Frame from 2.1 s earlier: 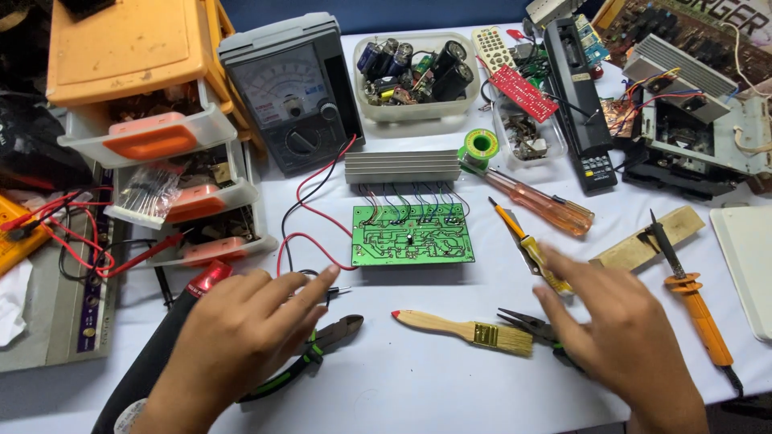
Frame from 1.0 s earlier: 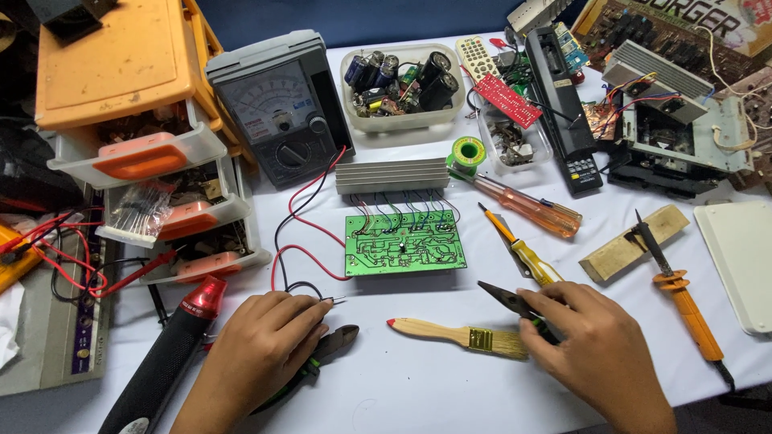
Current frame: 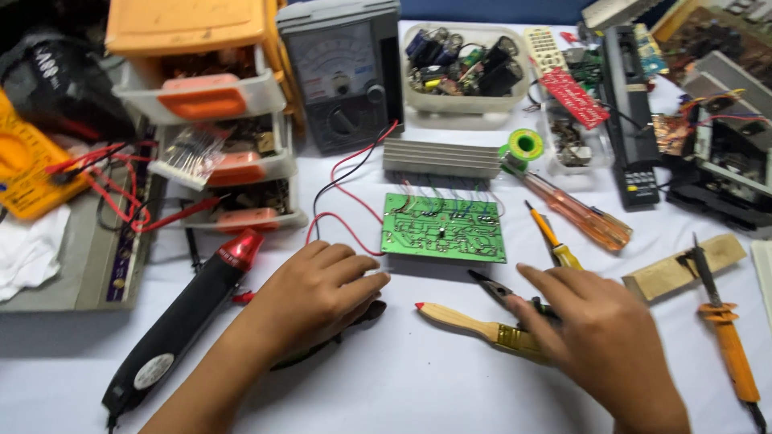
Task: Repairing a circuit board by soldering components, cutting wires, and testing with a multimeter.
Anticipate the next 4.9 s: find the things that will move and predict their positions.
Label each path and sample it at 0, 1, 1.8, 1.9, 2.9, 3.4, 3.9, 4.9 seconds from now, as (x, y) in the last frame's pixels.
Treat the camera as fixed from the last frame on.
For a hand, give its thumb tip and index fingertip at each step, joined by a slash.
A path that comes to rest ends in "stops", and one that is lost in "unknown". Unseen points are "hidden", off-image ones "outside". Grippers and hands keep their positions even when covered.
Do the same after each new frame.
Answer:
left hand: (374, 291)/(380, 281) (369, 290)/(370, 281) (368, 294)/(370, 278) (366, 296)/(370, 277) (369, 295)/(367, 281) (362, 290)/(365, 278) (365, 287)/(368, 276) (387, 265)/(403, 221)
right hand: (512, 302)/(521, 268) (503, 261)/(500, 243) (512, 255)/(510, 237) (514, 254)/(512, 238) (532, 259)/(532, 247) unknown

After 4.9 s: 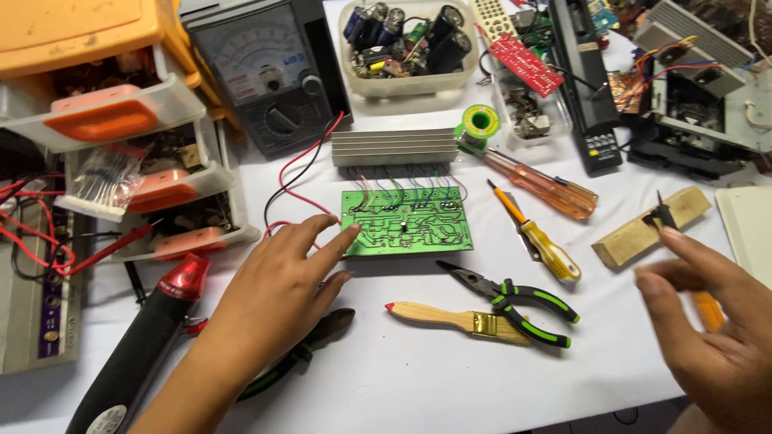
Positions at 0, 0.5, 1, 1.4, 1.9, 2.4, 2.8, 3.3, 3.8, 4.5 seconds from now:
red multimeter probe: (199, 327) (199, 327) (199, 327) (199, 327) (199, 327) (199, 327) (199, 327) (245, 310) (239, 298) (286, 187)
black multimeter probe: hidden (299, 289) (299, 289) (299, 289) (299, 289) (299, 289) (299, 289) (271, 293) (292, 273) (498, 196)
left hand: (343, 277)/(354, 228) (385, 175)/(394, 136) (388, 162)/(397, 135) (388, 162)/(406, 135) (387, 157)/(384, 142) (377, 184)/(385, 132) (206, 321)/(214, 278) (208, 348)/(220, 308) (213, 328)/(221, 298) (304, 194)/(308, 179)
right hand: (647, 271)/(670, 225) (572, 306)/(579, 272) (523, 227)/(529, 187) (466, 195)/(485, 120) (577, 203)/(589, 155) (591, 278)/(591, 250) (522, 305)/(513, 260) (324, 295)/(316, 298) (332, 255)/(333, 264) (483, 196)/(487, 188)

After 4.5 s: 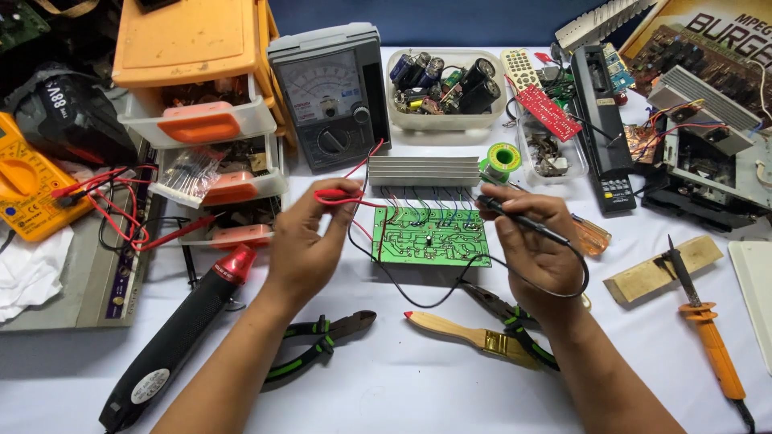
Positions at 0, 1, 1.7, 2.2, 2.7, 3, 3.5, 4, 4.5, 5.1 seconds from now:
red multimeter probe: (337, 194) (351, 204) stops
black multimeter probe: (515, 217) (517, 204) (524, 200) (521, 201) (521, 202) (519, 203) (528, 199) (524, 201) (521, 201) (518, 203)
left hand: (349, 201)/(355, 189) (356, 210)/(359, 206) stops
right hand: (502, 216)/(507, 210) (494, 211)/(492, 205) (501, 213)/(500, 204) (503, 214)/(500, 208) (506, 216)/(503, 210) (504, 216)/(502, 211) (511, 212)/(510, 205) (506, 213)/(505, 207) stops

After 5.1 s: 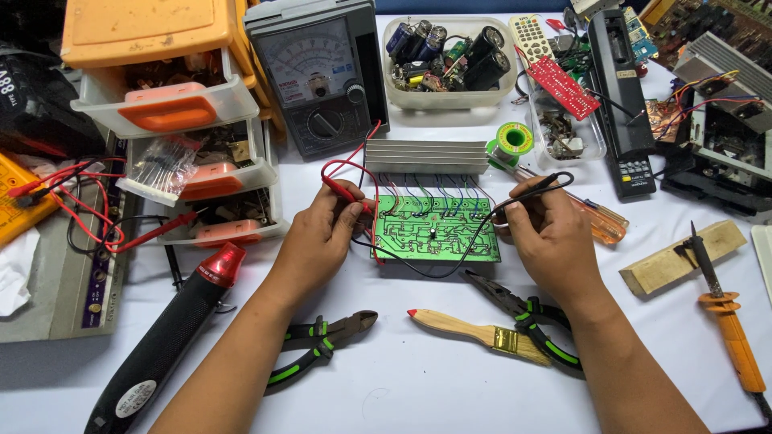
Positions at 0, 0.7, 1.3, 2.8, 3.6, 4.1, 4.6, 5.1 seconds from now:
black multimeter probe: (532, 190) (532, 191) (516, 195) (503, 198) (515, 195) (506, 198) (502, 201) (499, 201)
right hand: (516, 204)/(514, 199) (514, 200)/(515, 193) (497, 199)/(500, 193) (487, 205)/(491, 201) (494, 198)/(497, 193) (485, 205)/(488, 201) (482, 211)/(486, 204) (481, 213)/(483, 206)

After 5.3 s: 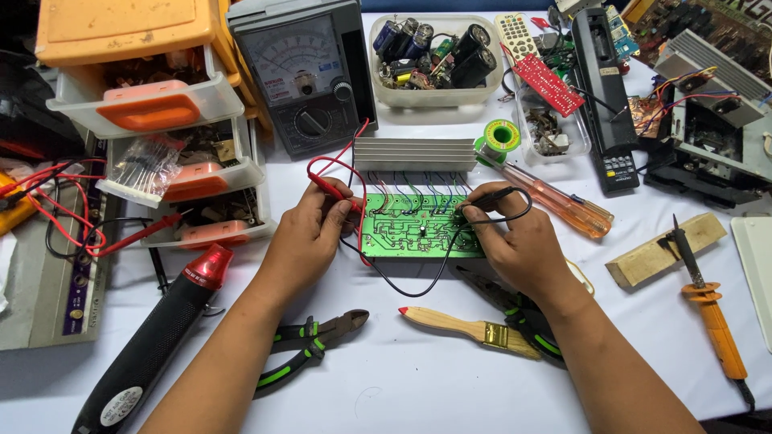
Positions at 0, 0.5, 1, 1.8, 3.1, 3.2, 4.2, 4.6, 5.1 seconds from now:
black multimeter probe: (491, 198) (486, 200) (482, 203) (490, 196) (491, 199) (491, 199) (493, 200) (511, 194) (511, 196)
right hand: (471, 209)/(473, 201) (469, 212)/(470, 204) (464, 211)/(463, 203) (473, 206)/(475, 198) (473, 211)/(476, 203) (473, 211)/(476, 203) (471, 215)/(476, 207) (486, 203)/(487, 199) (488, 205)/(491, 200)

